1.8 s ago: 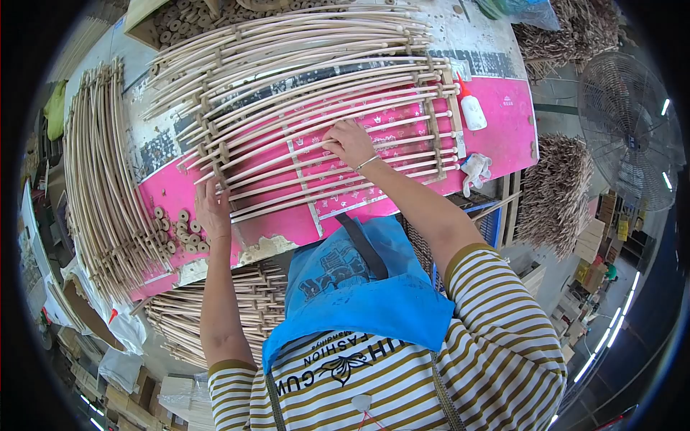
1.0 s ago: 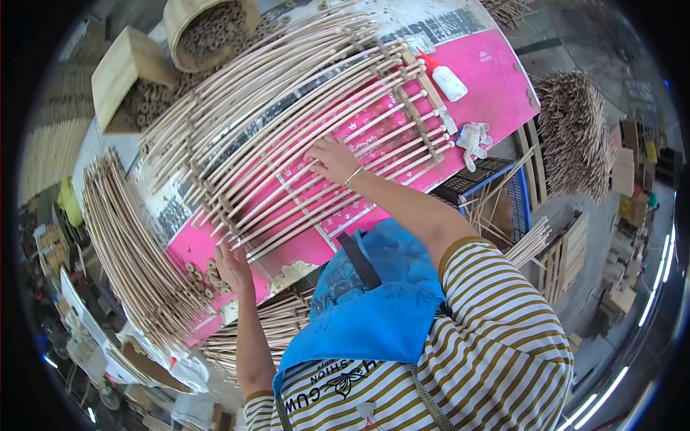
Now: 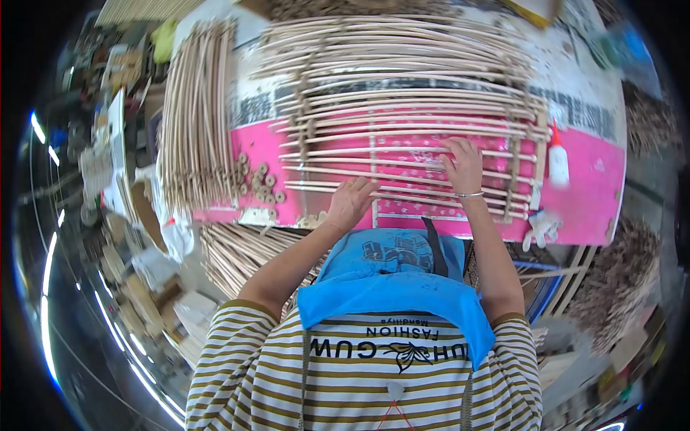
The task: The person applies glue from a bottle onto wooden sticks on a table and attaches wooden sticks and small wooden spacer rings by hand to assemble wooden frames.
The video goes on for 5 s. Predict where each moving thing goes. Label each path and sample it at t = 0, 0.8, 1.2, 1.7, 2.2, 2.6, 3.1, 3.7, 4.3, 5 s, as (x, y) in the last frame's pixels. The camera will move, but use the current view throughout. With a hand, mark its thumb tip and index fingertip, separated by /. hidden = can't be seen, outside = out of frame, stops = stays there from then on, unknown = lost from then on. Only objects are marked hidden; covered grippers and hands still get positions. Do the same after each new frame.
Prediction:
wooden stick with ball tip: (410, 150) (382, 153) (325, 166) (217, 140) (208, 106) (213, 103) (208, 121) hidden hidden hidden
wooden stick with ball tip: (408, 164) (408, 164) (408, 164) (408, 164) (408, 164) (408, 164) (408, 164) (397, 156) (377, 164) (377, 168)
small wooden spacer ring: (303, 156) (303, 156) (274, 180) (234, 216) (236, 178) (235, 177) hidden hidden hidden hidden
small wooden spacer ring: hidden hidden hidden hidden hidden hidden hidden (261, 171) (265, 173) (276, 180)
left hand: (373, 199)/(375, 187) (331, 225)/(330, 216) (314, 195)/(304, 173) (225, 169)/(217, 150) (213, 122)/(208, 111) (217, 115)/(212, 105) (233, 132)/(228, 123) (266, 174)/(252, 163) (259, 176)/(265, 168) (266, 181)/(275, 180)
right hand: (442, 156)/(444, 143) (425, 152)/(423, 145) (399, 145)/(396, 139) (274, 135)/(260, 124) (346, 157)/(345, 150) (354, 154)/(352, 148) (397, 164)/(395, 156) (414, 165)/(412, 156) (409, 173)/(410, 167) (394, 177)/(397, 170)

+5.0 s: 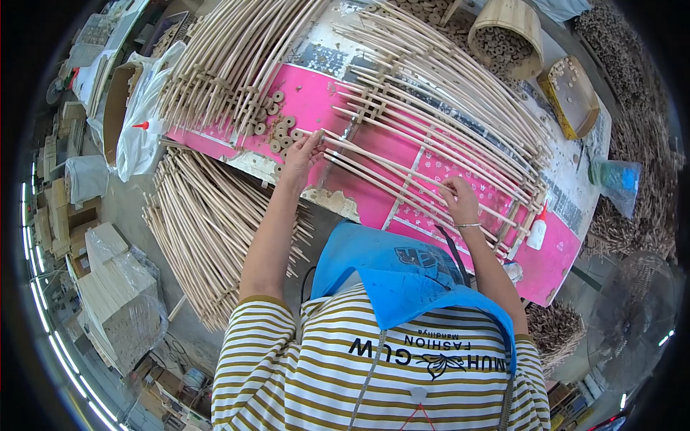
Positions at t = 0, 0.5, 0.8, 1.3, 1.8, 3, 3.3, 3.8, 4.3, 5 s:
wooden stick with ball tip: (412, 185) (412, 185) (412, 185) (412, 185) (412, 185) (409, 182) (406, 180) (409, 176) (415, 176) (427, 181)
small wooden spacer ring: (320, 137) (332, 132) (344, 129) (347, 133) (350, 130) stops
small wooden spacer ring: hidden hidden hidden hidden hidden (294, 125) (307, 130) (319, 136) (337, 141) (344, 140)
left hand: (315, 131)/(321, 136) (331, 127)/(335, 127) (342, 125)/(343, 125) (343, 138)/(348, 121) (348, 136)/(353, 123) (296, 135)/(294, 123) (301, 128)/(305, 125) (321, 131)/(309, 121) (340, 138)/(316, 120) (342, 143)/(345, 130)
right hand: (441, 190)/(445, 186) (442, 179)/(443, 178) (447, 174)/(448, 175) (446, 178)/(449, 174) (446, 175)/(450, 174) (427, 192)/(428, 189) (426, 191)/(427, 187) (425, 186)/(427, 180) (429, 184)/(433, 180) (432, 187)/(436, 184)

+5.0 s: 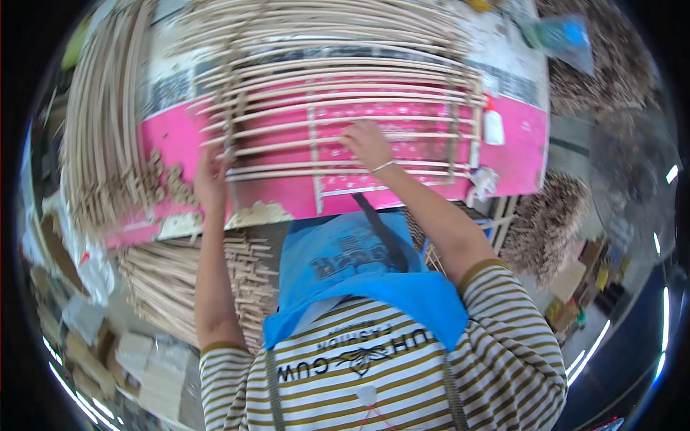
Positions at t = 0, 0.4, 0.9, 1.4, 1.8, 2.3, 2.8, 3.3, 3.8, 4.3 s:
wooden stick with ball tip: (343, 163) (343, 163) (343, 163) (343, 163) (343, 163) (329, 161) (329, 156) (326, 155) stops
small wooden spacer ring: hidden hidden hidden hidden hidden (204, 195) (203, 194) (199, 187) (201, 189) (209, 182)
left hand: (227, 161)/(222, 146) (231, 162)/(226, 146) (230, 162)/(226, 147) (231, 163)/(224, 148) (232, 162)/(225, 149) (184, 193)/(175, 184) (208, 199)/(198, 186) (196, 188)/(196, 179) (196, 188)/(199, 180) (201, 183)/(206, 178)
right hand: (341, 144)/(345, 138) (341, 137)/(345, 135) (336, 138)/(340, 135) (339, 136)/(343, 134) (340, 136)/(342, 128) (346, 166)/(347, 157) (348, 161)/(349, 155) (347, 158)/(346, 152) (349, 157)/(348, 152) (343, 160)/(343, 153)

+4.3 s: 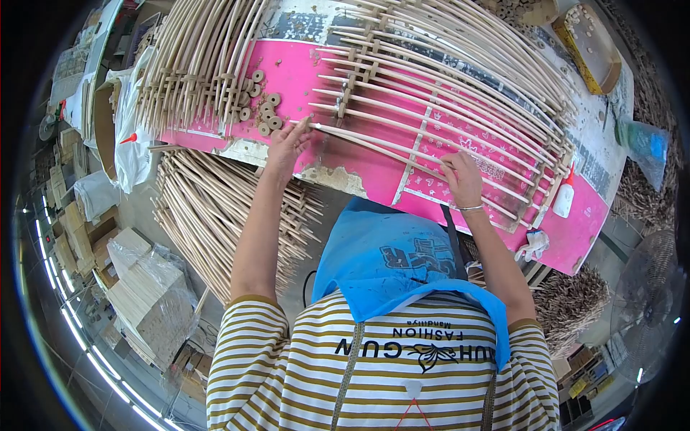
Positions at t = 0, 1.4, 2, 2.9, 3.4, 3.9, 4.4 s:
wooden stick with ball tip: (412, 152) (426, 155) (424, 153) (430, 154) (439, 158) stops
small wooden spacer ring: (307, 125) (325, 126) (331, 125) (322, 123) (367, 133) (365, 130) (363, 129)
left hand: (300, 122)/(305, 120) (324, 133)/(326, 115) (332, 134)/(333, 120) (339, 138)/(340, 121) (447, 165)/(458, 159) (450, 161)/(458, 156) (456, 160)/(464, 158)
right hand: (443, 167)/(445, 161) (442, 158)/(446, 157) (444, 161)/(449, 158) (469, 173)/(472, 168) (519, 205)/(520, 201) (523, 196)/(522, 196) (531, 192)/(525, 190)

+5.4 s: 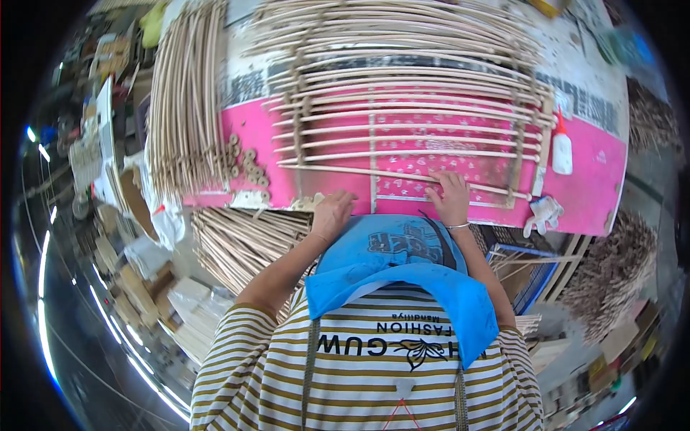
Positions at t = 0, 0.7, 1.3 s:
wooden stick with ball tip: (403, 176) (393, 171) (385, 167)
left hand: (353, 205)/(353, 200) (262, 186)/(251, 178) (256, 183)/(261, 178)
right hand: (429, 189)/(433, 177) (419, 192)/(421, 188) (404, 189)/(406, 184)

